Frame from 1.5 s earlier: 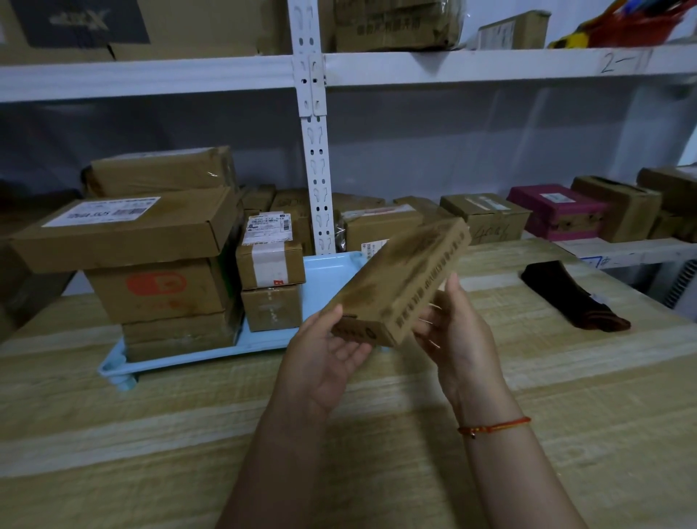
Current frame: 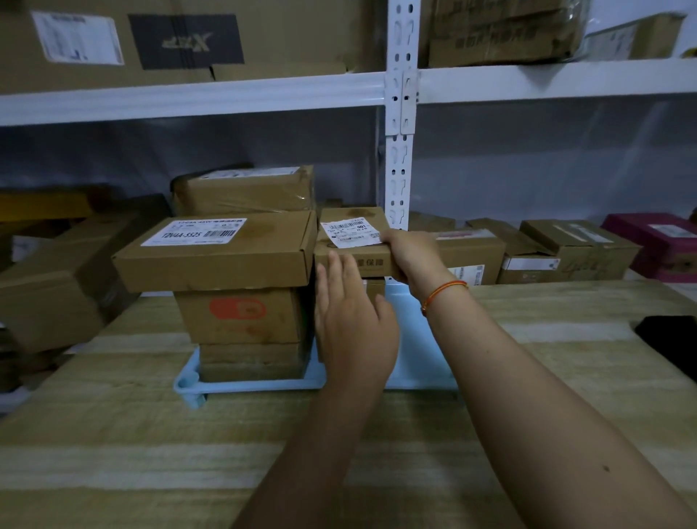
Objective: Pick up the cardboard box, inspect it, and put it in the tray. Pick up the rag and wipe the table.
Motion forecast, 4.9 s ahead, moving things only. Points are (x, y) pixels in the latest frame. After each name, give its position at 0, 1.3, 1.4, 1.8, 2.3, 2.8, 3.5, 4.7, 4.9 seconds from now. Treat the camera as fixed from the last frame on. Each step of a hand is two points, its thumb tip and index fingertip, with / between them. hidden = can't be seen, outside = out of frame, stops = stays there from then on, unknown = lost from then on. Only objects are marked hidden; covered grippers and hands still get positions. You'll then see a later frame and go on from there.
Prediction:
dark brown rag: (672, 342) (672, 342) (672, 342) (672, 342) (672, 342) (690, 352) (530, 330) (572, 499) outside
left hand: (373, 288)/(340, 244) (402, 296)/(361, 251) (404, 295)/(363, 251) (458, 305)/(430, 266) (593, 382)/(577, 350) (588, 377)/(576, 351) (489, 338)/(490, 315) (536, 412)/(544, 380) (559, 426)/(559, 393)
right hand: (376, 235)/(380, 244) (407, 218)/(402, 238) (410, 219)/(404, 238) (455, 240)/(439, 266) (646, 318)/(639, 324) (674, 352)/outside (528, 331)/(523, 320) outside/(564, 507) outside

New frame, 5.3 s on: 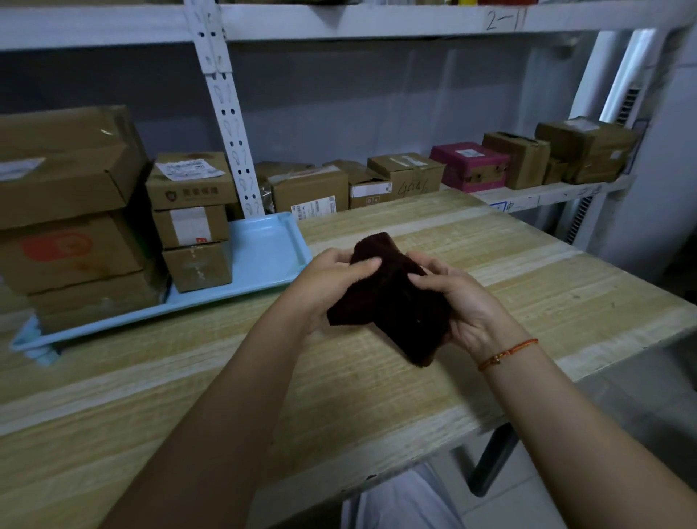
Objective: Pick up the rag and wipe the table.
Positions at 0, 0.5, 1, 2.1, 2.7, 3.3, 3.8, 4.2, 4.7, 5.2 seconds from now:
dark brown rag: (392, 297) (372, 286) (387, 242) (350, 268) (380, 276) (376, 339) (303, 341) (264, 401) (355, 399) (503, 325)
left hand: (379, 260)/(368, 264) (354, 251)/(373, 231) (289, 235)/(302, 221) (318, 203)/(339, 206) (333, 247)/(342, 226) (317, 266)/(309, 256) (257, 258)/(257, 247) (255, 260)/(257, 248) (321, 287)/(328, 280) (340, 292)/(349, 281)
right hand: (403, 280)/(398, 255) (394, 240)/(387, 227) (448, 169)/(443, 173) (329, 242)/(334, 191) (414, 208)/(392, 193) (330, 321)/(350, 292) (238, 340)/(256, 310) (171, 430)/(182, 373) (285, 409)/(289, 362) (458, 313)/(457, 291)

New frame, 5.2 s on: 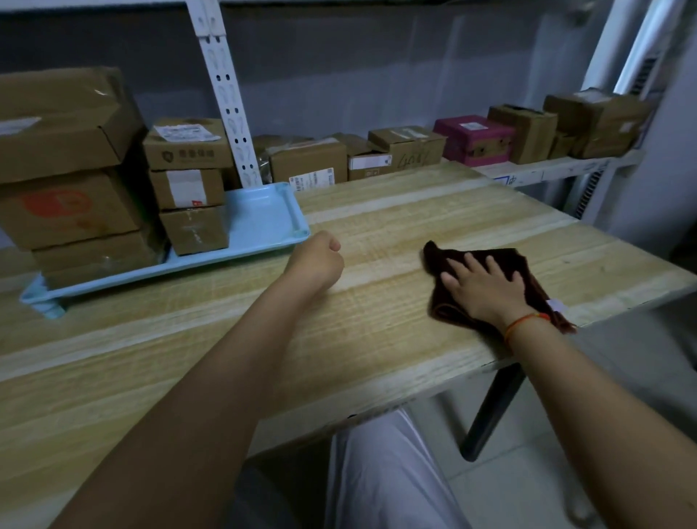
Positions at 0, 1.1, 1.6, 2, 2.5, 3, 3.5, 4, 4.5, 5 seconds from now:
dark brown rag: (490, 288) (344, 212) (344, 201) (434, 191) (462, 199) (385, 231) (507, 230) (565, 253) (466, 333) (583, 300)
left hand: (330, 253)/(339, 243) (301, 204)/(307, 198) (322, 181)/(328, 187) (336, 194)/(354, 179) (352, 201)/(370, 186) (379, 227)/(368, 218) (386, 237)/(402, 226) (417, 260)/(428, 251) (395, 275)/(401, 266) (350, 284)/(365, 267)
right hand: (446, 275)/(447, 256) (299, 217)/(299, 200) (323, 191)/(324, 185) (418, 177)/(426, 176) (441, 187)/(449, 184) (357, 251)/(348, 224) (471, 232)/(485, 213) (536, 236)/(536, 227) (419, 316)/(412, 289) (557, 277)/(553, 267)

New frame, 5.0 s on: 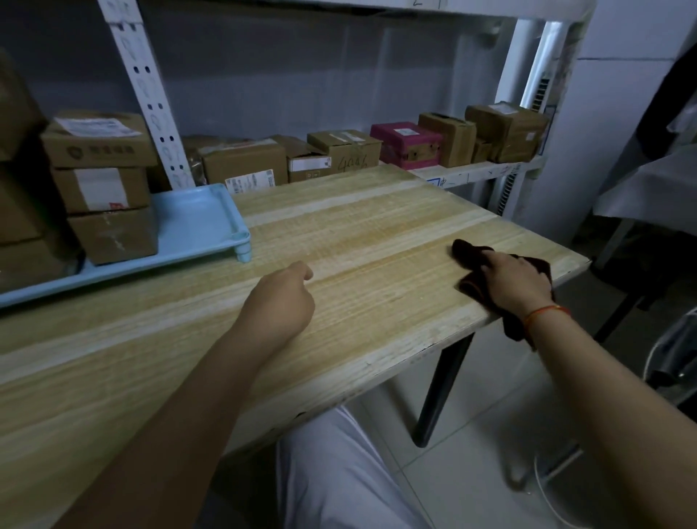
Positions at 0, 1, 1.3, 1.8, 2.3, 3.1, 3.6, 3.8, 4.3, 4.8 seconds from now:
dark brown rag: (504, 284) (247, 325) (195, 286) (206, 258) (190, 228) (169, 236) (220, 218) (197, 203) (193, 207) (187, 210)
left hand: (294, 282)/(308, 265) (152, 267)/(163, 268) (209, 230)/(222, 235) (185, 192)/(207, 200) (127, 168)/(146, 177) (208, 179)/(205, 196) (211, 242)/(199, 232) (193, 221)/(190, 198) (213, 230)/(206, 222) (214, 232)/(216, 233)
right hand: (482, 265)/(479, 257) (257, 275)/(241, 266) (192, 288)/(188, 241) (242, 246)/(225, 214) (254, 158)/(243, 160) (152, 122)/(132, 118) (234, 166)/(245, 162) (225, 189)/(213, 170) (207, 201)/(199, 198) (229, 184)/(219, 183)

